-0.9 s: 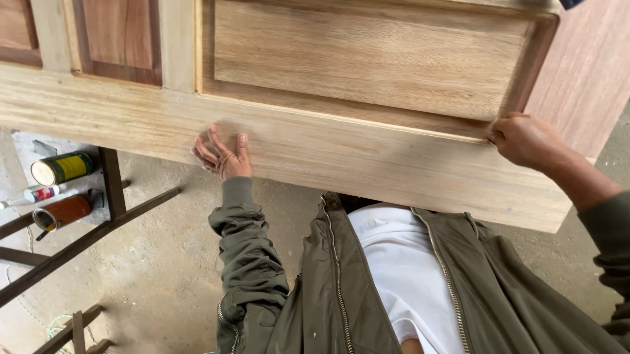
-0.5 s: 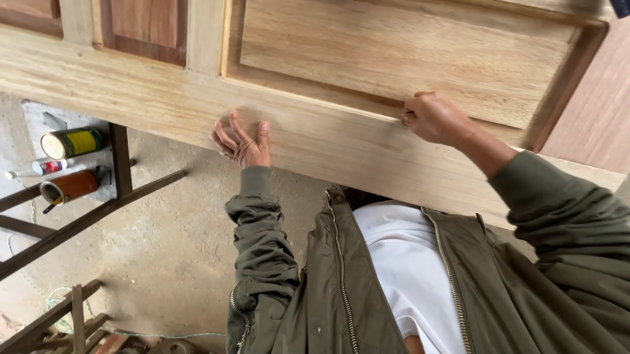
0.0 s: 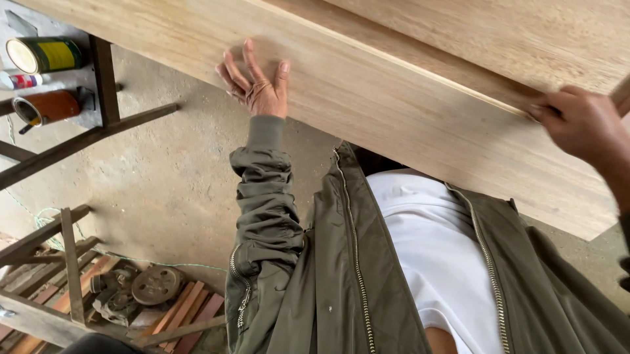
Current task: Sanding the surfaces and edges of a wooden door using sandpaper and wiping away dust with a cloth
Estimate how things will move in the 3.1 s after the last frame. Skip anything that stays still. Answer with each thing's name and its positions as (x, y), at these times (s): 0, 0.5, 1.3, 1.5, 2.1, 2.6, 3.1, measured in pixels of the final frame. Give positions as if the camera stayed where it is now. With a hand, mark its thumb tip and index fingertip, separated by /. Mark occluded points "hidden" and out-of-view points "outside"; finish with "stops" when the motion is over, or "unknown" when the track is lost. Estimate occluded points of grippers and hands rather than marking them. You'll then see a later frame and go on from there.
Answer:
small folded piece of sandpaper: (534, 115) (426, 73) (568, 130) (559, 125) (526, 116) (408, 69) (374, 54)
right hand: (530, 108)/(533, 105) (428, 68)/(436, 73) (577, 129)/(574, 127) (567, 128)/(561, 125) (528, 124)/(532, 113) (417, 75)/(422, 68) (388, 55)/(381, 56)

